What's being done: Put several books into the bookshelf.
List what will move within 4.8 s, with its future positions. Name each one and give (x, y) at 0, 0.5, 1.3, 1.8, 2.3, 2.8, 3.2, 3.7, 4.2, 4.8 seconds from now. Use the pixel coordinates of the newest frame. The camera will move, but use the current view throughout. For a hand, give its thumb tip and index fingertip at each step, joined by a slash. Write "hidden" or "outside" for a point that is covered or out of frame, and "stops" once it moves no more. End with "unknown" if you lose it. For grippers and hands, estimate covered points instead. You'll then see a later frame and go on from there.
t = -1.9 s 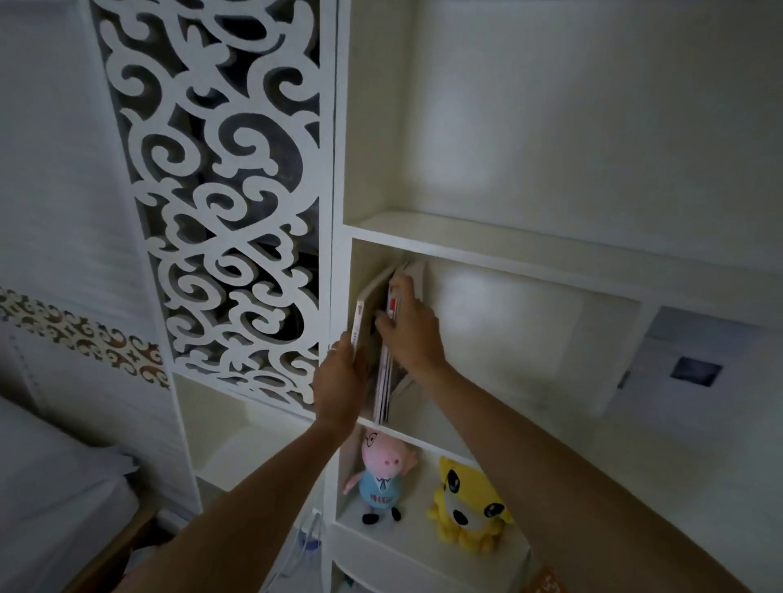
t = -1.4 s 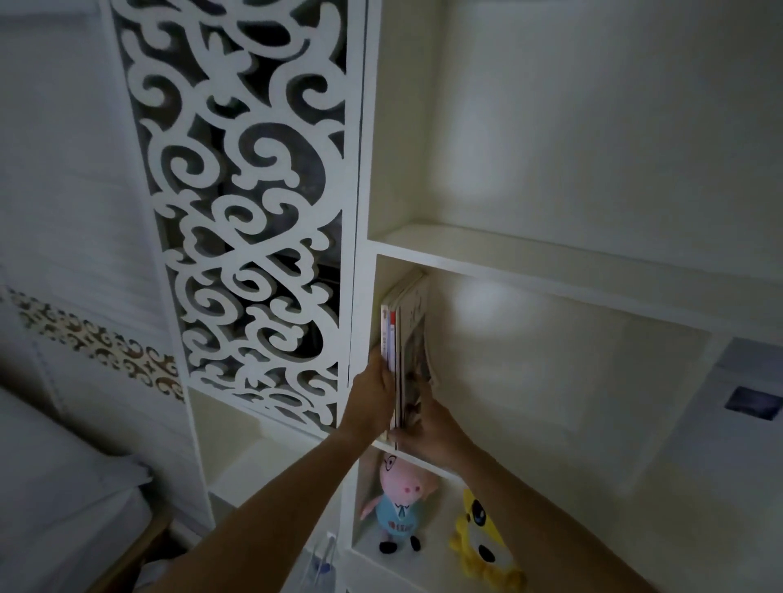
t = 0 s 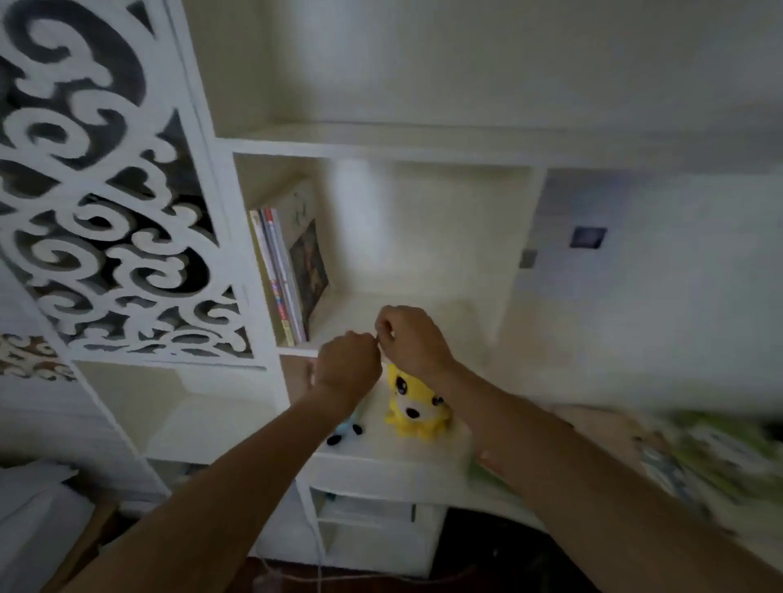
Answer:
cream book with red title: hidden (761, 517) (761, 517) (762, 514) outside (677, 495) (717, 455) (706, 507) (742, 497) (780, 530)
green illustrated idiom puzzle book: (728, 450) (728, 450) (728, 450) (727, 460) (733, 428) (736, 436) stops
left hand: (367, 351)/(363, 358) (631, 464)/(616, 464) (731, 501)/(729, 491) (718, 478)/(708, 477) (778, 450)/(776, 465) (654, 458)/(663, 465) (733, 446)/(743, 468) (688, 484)/(656, 474) (733, 489)/(727, 485) (767, 518)/(761, 509)
right hand: (382, 325)/(383, 332) (702, 458)/(701, 467) (777, 523)/outside (780, 509)/(778, 512) (739, 466)/(747, 466) (715, 505)/(712, 514) (744, 435)/(717, 443) (743, 511)/(738, 498) outside/(771, 498) outside

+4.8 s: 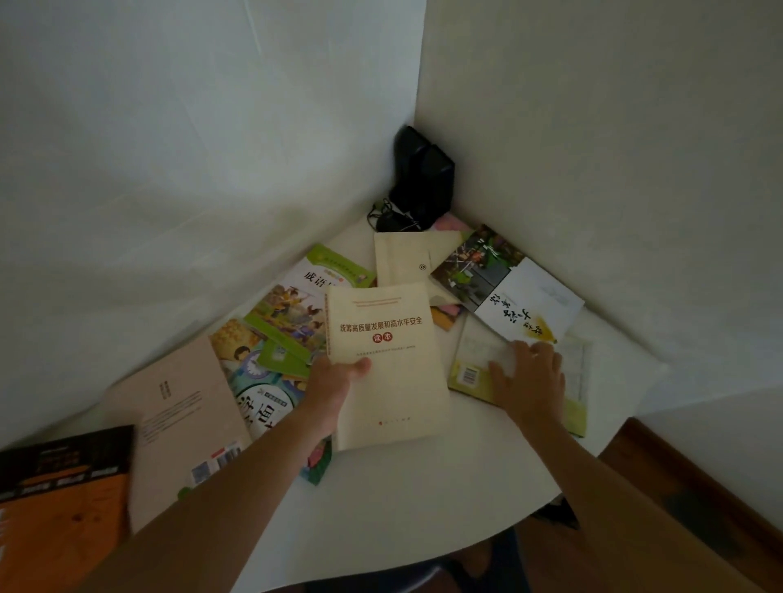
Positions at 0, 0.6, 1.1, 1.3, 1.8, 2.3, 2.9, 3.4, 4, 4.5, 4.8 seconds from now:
cream book with red title: (387, 364) (368, 343) (338, 386) (370, 412) (401, 419) (335, 420) (292, 419) (241, 436) (245, 472) (186, 376) (215, 528)
white book with dark photo cover: (508, 289) (501, 293) (423, 416) (441, 415) (446, 345) (335, 318) (271, 326) (239, 341) hidden hidden hidden
orange and black book: (61, 507) (61, 507) (61, 507) (61, 507) (61, 507) (61, 507) (61, 507) (33, 553) (133, 410) (271, 451) (261, 431)
left hand: (370, 365)/(365, 354) (351, 346)/(352, 336) (327, 380)/(332, 371) (358, 400)/(364, 395) (383, 379)/(358, 363) (291, 359)/(297, 370) (246, 386)/(252, 371) (137, 468)/(44, 475) (154, 439)/(144, 404) (187, 449)/(182, 438) (219, 419)/(186, 440)
right hand: (494, 366)/(518, 352) (486, 338)/(484, 309) (453, 387)/(423, 363) (457, 365)/(444, 336) (436, 364)/(450, 348) (364, 347)/(364, 329) (295, 374)/(318, 358) (264, 391)/(270, 382) (300, 355)/(257, 387) (269, 388)/(278, 389) (273, 372)/(286, 380)

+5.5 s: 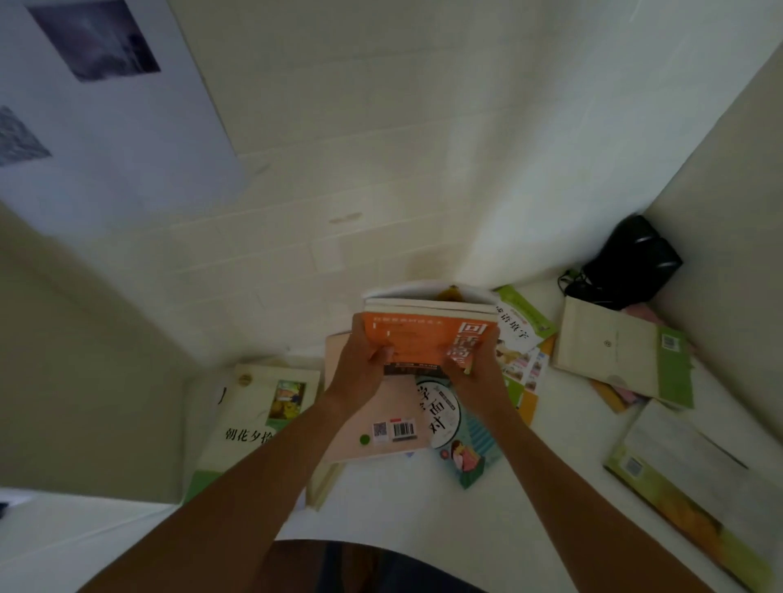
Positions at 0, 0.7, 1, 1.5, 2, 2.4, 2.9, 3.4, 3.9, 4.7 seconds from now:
cream book with red title: (428, 308) (418, 301) (269, 378) hidden hidden hidden hidden hidden hidden hidden
white book with dark photo cover: (431, 292) (419, 284) (311, 314) hidden hidden hidden outside outside outside hidden
orange and black book: (426, 341) (417, 356) (288, 459) hidden hidden outside hidden hidden hidden hidden
left hand: (401, 341)/(383, 323) (377, 364)/(371, 351) (260, 448)/(250, 431) unknown
right hand: (447, 348)/(464, 318) (451, 360)/(465, 336) (375, 419)/(395, 374) outside outside outside outside outside outside outside

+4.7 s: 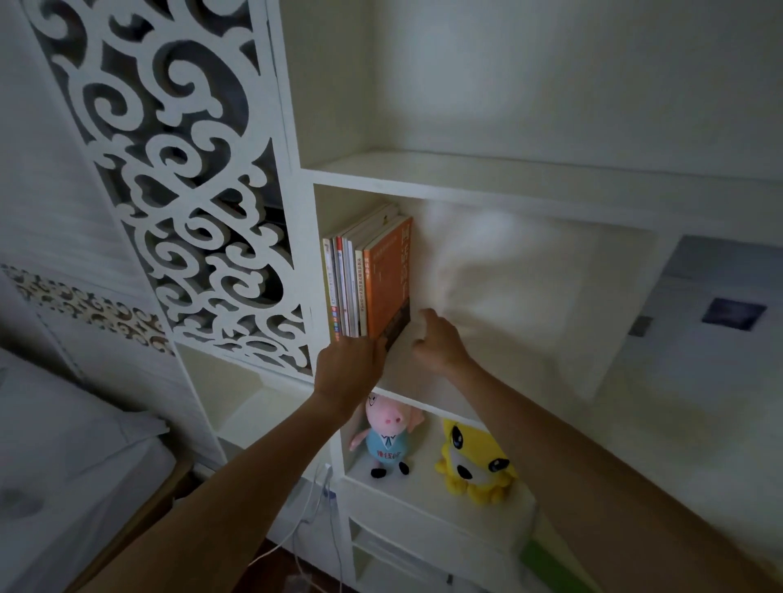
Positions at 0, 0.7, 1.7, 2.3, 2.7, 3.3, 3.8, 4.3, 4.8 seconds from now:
cream book with red title: (360, 291) (365, 344) hidden hidden hidden hidden hidden hidden hidden
orange and black book: (388, 284) (395, 312) hidden hidden hidden hidden hidden hidden hidden
cream and green book with small picture: (585, 550) (585, 550) (585, 550) (585, 550) (585, 550) (592, 551) (646, 547) outside outside
left hand: (383, 339)/(367, 336) (665, 523)/(659, 514) outside outside outside (616, 560)/(547, 507) (612, 500)/(596, 504) outside/(658, 568) outside/(591, 537)
right hand: (419, 341)/(420, 315) outside outside outside outside outside outside outside outside

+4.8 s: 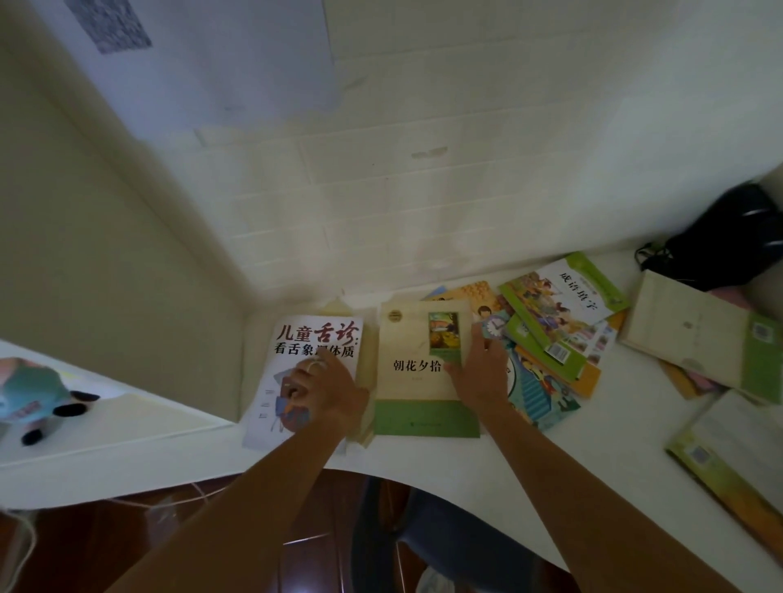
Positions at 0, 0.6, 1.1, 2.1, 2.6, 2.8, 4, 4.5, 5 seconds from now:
pink salad cookbook: hidden hidden hidden hidden hidden hidden (341, 308) (339, 278) (281, 327)
cream and green book with small picture: (426, 369) (475, 419) hidden hidden hidden hidden (341, 318) (342, 287) (282, 340)
white children's health book: (306, 381) (414, 360) (430, 373) (430, 373) hidden hidden (349, 325) (348, 296) (299, 337)
yellow Chinese textbook: (365, 422) (365, 422) (365, 422) (368, 305) (433, 369) (434, 372) (350, 362) (353, 344) (298, 416)
left hand: (362, 389)/(319, 356) (432, 352)/(426, 361) (406, 389)/(389, 379) (344, 320)/(335, 321) (415, 386)/(380, 354) (416, 353)/(390, 373) (328, 373)/(307, 333) (320, 363)/(308, 328) (271, 419)/(251, 378)
right hand: (445, 362)/(480, 324) (429, 335)/(427, 340) (433, 368)/(449, 324) (422, 345)/(440, 330) (457, 378)/(484, 351) (453, 377)/(484, 365) (373, 366)/(403, 318) (386, 341)/(396, 310) (354, 391)/(367, 352)

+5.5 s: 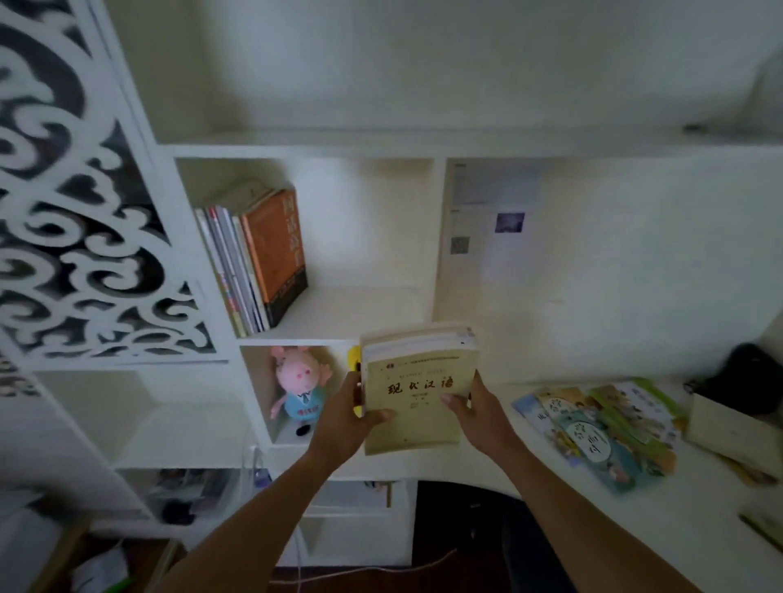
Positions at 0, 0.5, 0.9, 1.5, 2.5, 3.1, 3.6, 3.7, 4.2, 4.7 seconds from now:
pink salad cookbook: (416, 329) (303, 220) (269, 211) (257, 254) (257, 258) (271, 270) hidden hidden hidden hidden
cream and green book with small picture: (417, 335) (308, 227) (279, 214) (263, 255) (265, 262) (275, 270) hidden hidden hidden hidden
white children's health book: (418, 342) (312, 234) (286, 218) (270, 256) (274, 268) (280, 269) hidden hidden hidden hidden
yellow Chinese textbook: (417, 399) (321, 284) (311, 256) (298, 249) (294, 253) (299, 260) hidden hidden hidden hidden
thin green book with barcode: (632, 419) (632, 419) (632, 419) (632, 419) (632, 419) (632, 419) (632, 419) (632, 419) (642, 431) (642, 448)
left hand: (391, 413)/(374, 384) (301, 302)/(277, 287) (295, 280)/(270, 272) (300, 294)/(288, 293) (271, 318)/(274, 319) (464, 374)/(466, 378) (592, 422)/(591, 422) (600, 425)/(598, 422) (638, 430)/(622, 407) (631, 415)/(608, 402)
right hand: (444, 396)/(452, 367) (351, 277)/(357, 255) (320, 257)/(332, 236) (278, 333)/(295, 262) (302, 314)/(305, 281) (540, 388)/(534, 395) (665, 423)/(660, 433) (668, 428)/(661, 435) (671, 442)/(672, 446) (663, 440)/(672, 443)

